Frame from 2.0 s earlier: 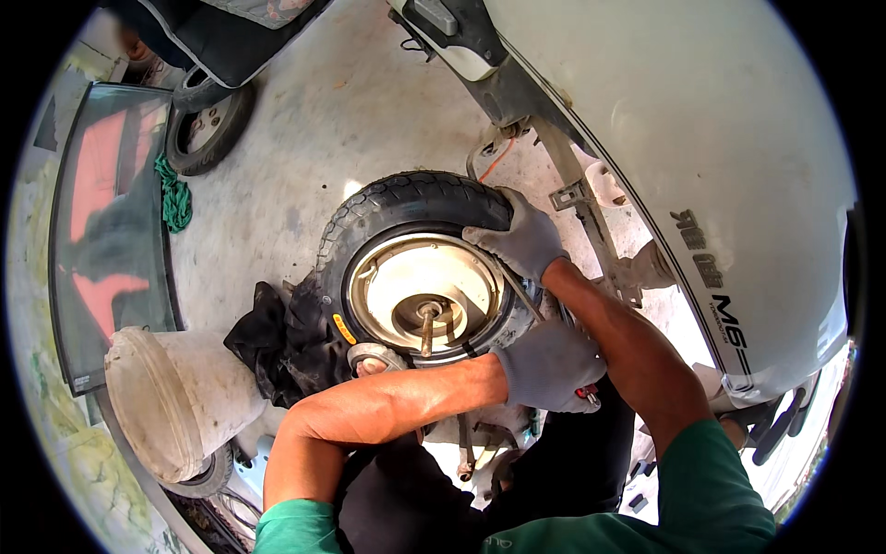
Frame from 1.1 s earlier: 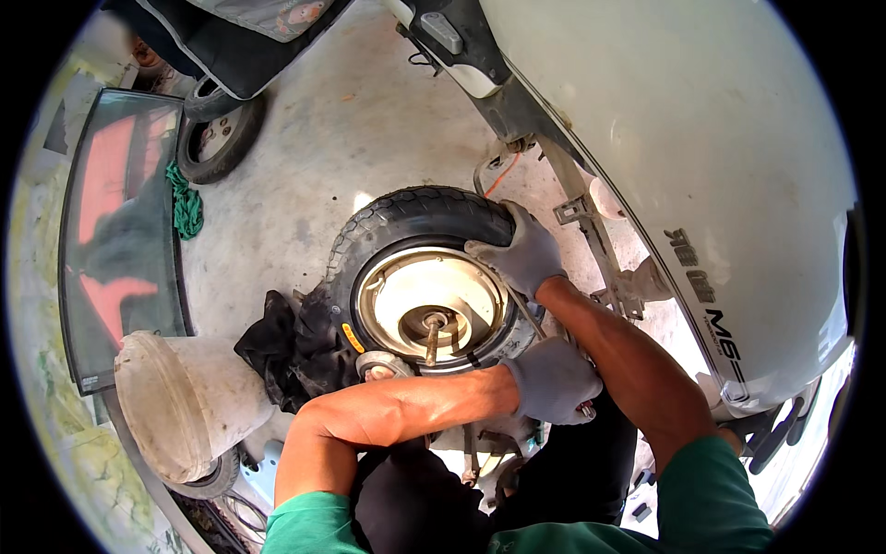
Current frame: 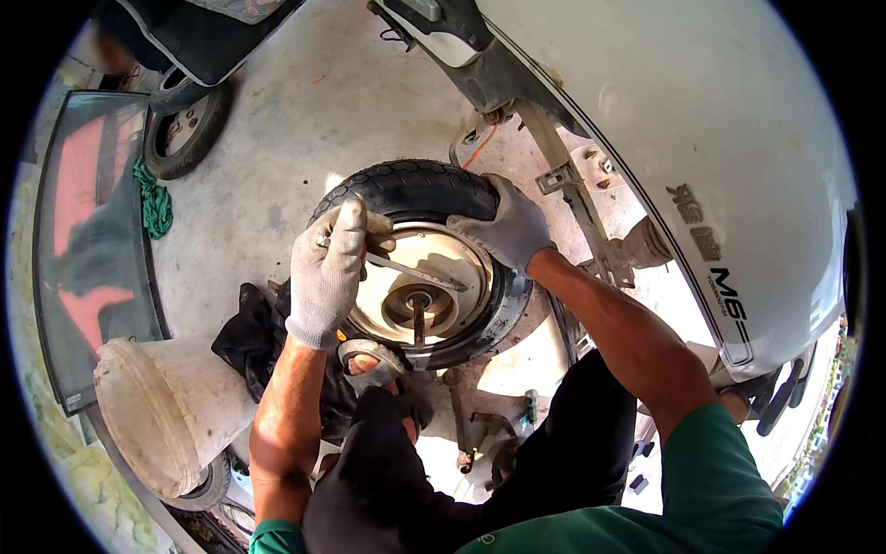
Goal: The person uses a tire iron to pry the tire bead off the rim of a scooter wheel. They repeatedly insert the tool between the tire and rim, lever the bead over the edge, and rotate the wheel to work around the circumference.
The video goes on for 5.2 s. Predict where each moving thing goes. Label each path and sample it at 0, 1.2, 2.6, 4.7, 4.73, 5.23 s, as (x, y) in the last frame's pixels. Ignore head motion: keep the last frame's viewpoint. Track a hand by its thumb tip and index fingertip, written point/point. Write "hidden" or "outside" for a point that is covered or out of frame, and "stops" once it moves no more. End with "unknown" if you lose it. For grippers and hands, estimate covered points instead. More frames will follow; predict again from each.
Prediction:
red-handled tire iron: (392, 266) (411, 279) (500, 324) (514, 340) stops
left hand: (347, 200)/(380, 226) (341, 240)/(378, 250) (533, 422)/(514, 405) (531, 408)/(530, 399) (535, 410)/(534, 400) (543, 383)/(538, 388)
right hand: (452, 226)/(487, 177) (453, 227)/(488, 178) (465, 230)/(493, 181) (489, 252)/(509, 221) stops

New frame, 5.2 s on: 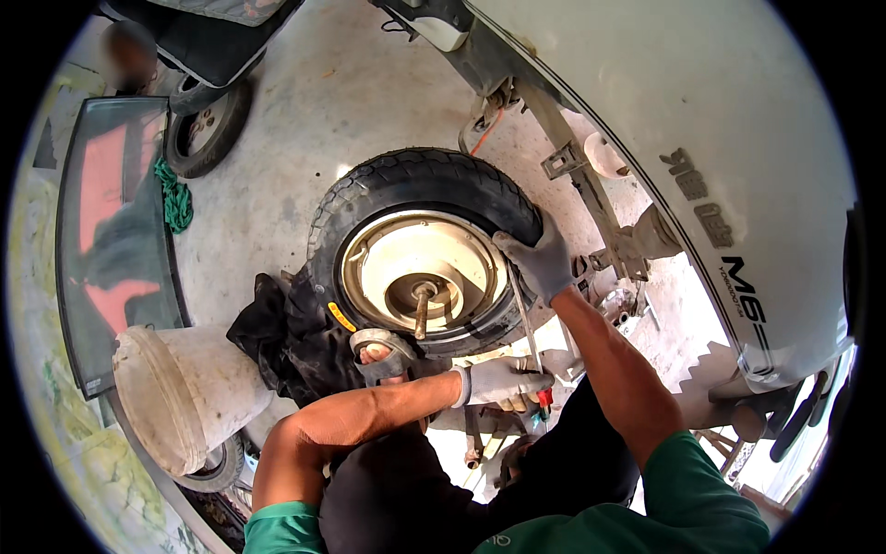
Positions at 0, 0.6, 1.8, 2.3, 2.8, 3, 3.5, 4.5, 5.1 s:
red-handled tire iron: (530, 337) (522, 337) (431, 322) (416, 277) (400, 262) (396, 257) (395, 263) (435, 269) (525, 335)
left hand: (552, 381)/(547, 386) (537, 377)/(532, 384) (422, 366)/(418, 362) (377, 358)/(379, 340) (401, 294)/(385, 282) (398, 299)/(387, 282) (418, 301)/(407, 284) (445, 353)/(422, 352) (534, 372)/(539, 386)

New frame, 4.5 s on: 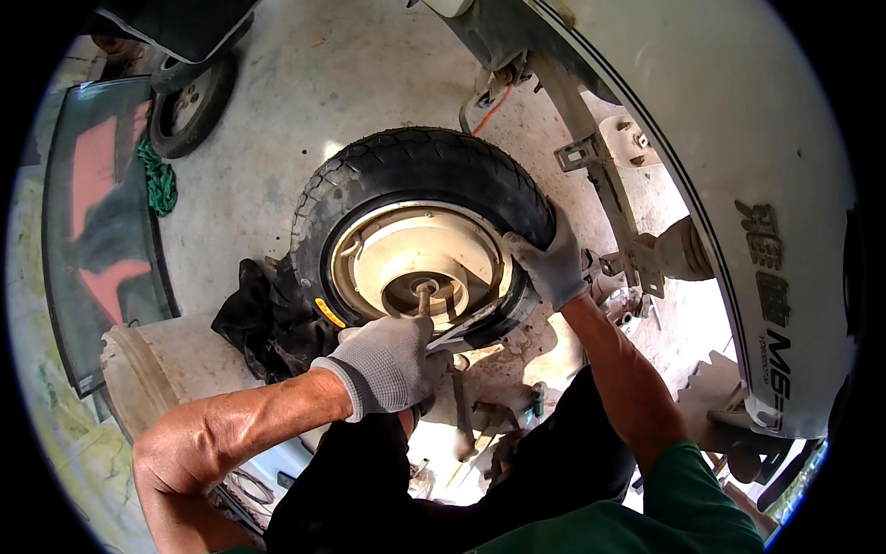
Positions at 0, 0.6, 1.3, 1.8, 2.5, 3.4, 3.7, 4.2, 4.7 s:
red-handled tire iron: (443, 341) (541, 381) (550, 356) (540, 345) (539, 341) (536, 362) (574, 448) stops
left hand: (443, 358)/(418, 353) (537, 381)/(540, 394) (568, 372)/(581, 387) (568, 357)/(571, 373) (569, 358)/(565, 367) (555, 390)/(546, 398) (467, 377)/(438, 347) (419, 187)/(413, 145) (406, 191)/(390, 144)
right hand: (509, 244)/(537, 199) (508, 237)/(538, 198) (501, 230)/(532, 192) (500, 229)/(525, 191) (477, 201)/(505, 152) (492, 251)/(553, 204) (495, 251)/(554, 209) (502, 248)/(561, 210) (496, 245)/(554, 205)

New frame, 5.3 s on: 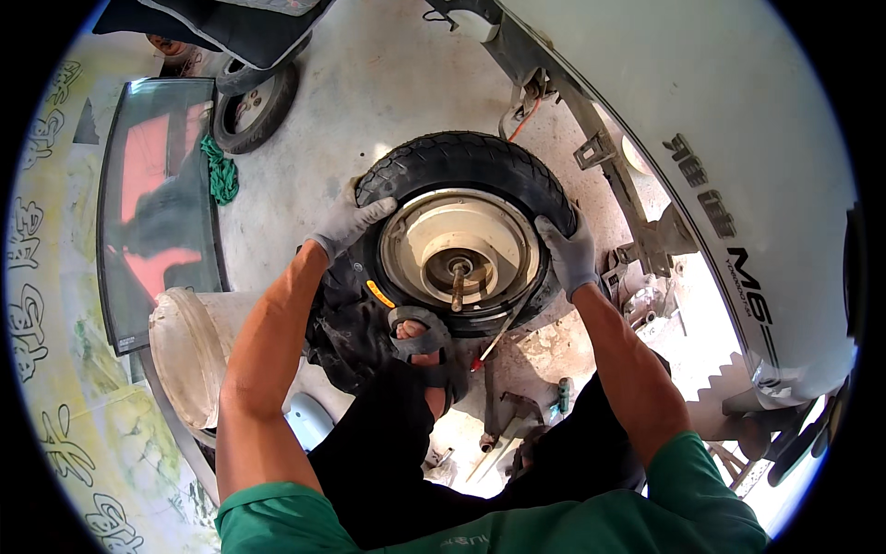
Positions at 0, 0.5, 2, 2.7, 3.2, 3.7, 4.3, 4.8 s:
scooter wheel with black tire: (460, 238) (458, 238) (465, 236) (463, 236) (482, 239) (463, 245) (464, 233) (460, 238)
red-handled tire iron: (501, 332) (501, 332) (543, 337) (468, 271) (491, 253) (488, 242) (498, 278) (507, 313)
left hand: (396, 202)/(374, 179) (385, 207)/(357, 190) (521, 363)/(514, 361) (438, 268)/(429, 261) (467, 236)/(455, 230) (478, 230)/(451, 211) (476, 310)/(454, 287) (488, 320)/(467, 324)
right hand: (538, 223)/(555, 203) (529, 208)/(548, 190) (519, 202)/(544, 171) stops

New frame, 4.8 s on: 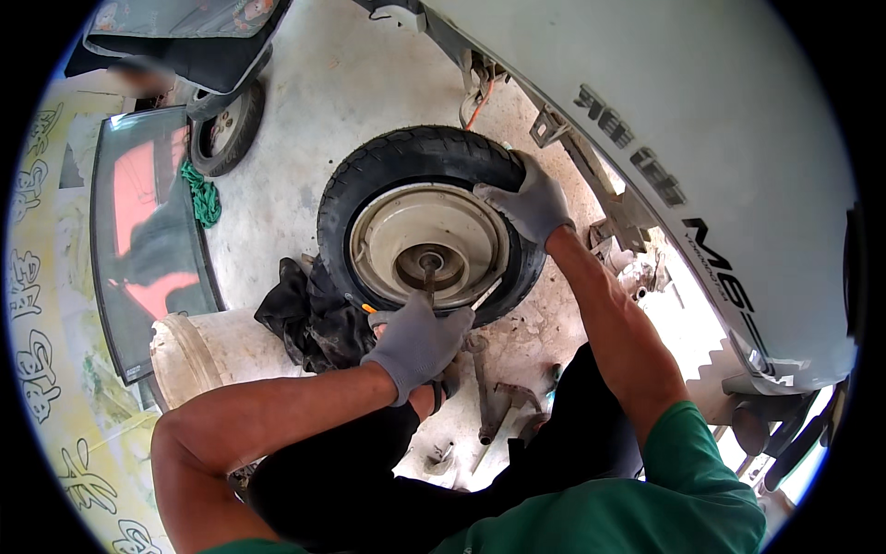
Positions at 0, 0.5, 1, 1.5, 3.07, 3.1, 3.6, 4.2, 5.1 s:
red-handled tire iron: (473, 306) (497, 336) (516, 329) (544, 316) (534, 311) (537, 309) (540, 317) (540, 309) (532, 311)
left hand: (462, 314)/(443, 318) (512, 345)/(514, 367) (533, 346)/(543, 369) (574, 329)/(593, 352) (572, 331)/(581, 349) (572, 330)/(581, 348) (573, 335)/(579, 347) (574, 328)/(579, 343) (563, 340)/(569, 355)
right hand: (482, 193)/(512, 154) (479, 189)/(510, 148) (481, 190)/(512, 146) (475, 189)/(507, 145) (440, 178)/(473, 134) (440, 177)/(473, 135) (432, 182)/(465, 130) (495, 202)/(530, 160) (505, 218)/(537, 192)

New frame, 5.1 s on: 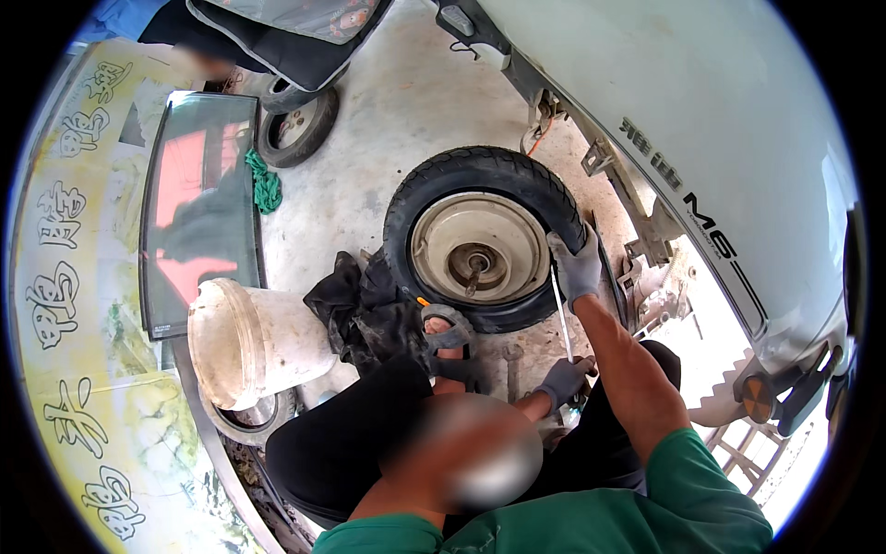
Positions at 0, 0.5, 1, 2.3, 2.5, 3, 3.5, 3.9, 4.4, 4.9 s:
red-handled tire iron: (565, 330) (548, 332) (532, 328) (499, 330) (409, 258) (386, 229) (384, 264) (445, 239) (480, 228) (487, 227)
left hand: (590, 358)/(593, 374) (558, 372)/(557, 382) (544, 353)/(547, 379) (489, 368)/(477, 380) (399, 287)/(394, 293) (392, 257)/(383, 266) (393, 292)/(388, 285) (409, 253)/(411, 241) (460, 231)/(457, 223) (471, 230)/(467, 220)
right hand: (551, 240)/(580, 221) (549, 241)/(577, 223) (540, 238)/(571, 219) (546, 244)/(574, 222) (548, 241)/(576, 219) (534, 202)/(560, 179) (520, 188)/(544, 151) stops

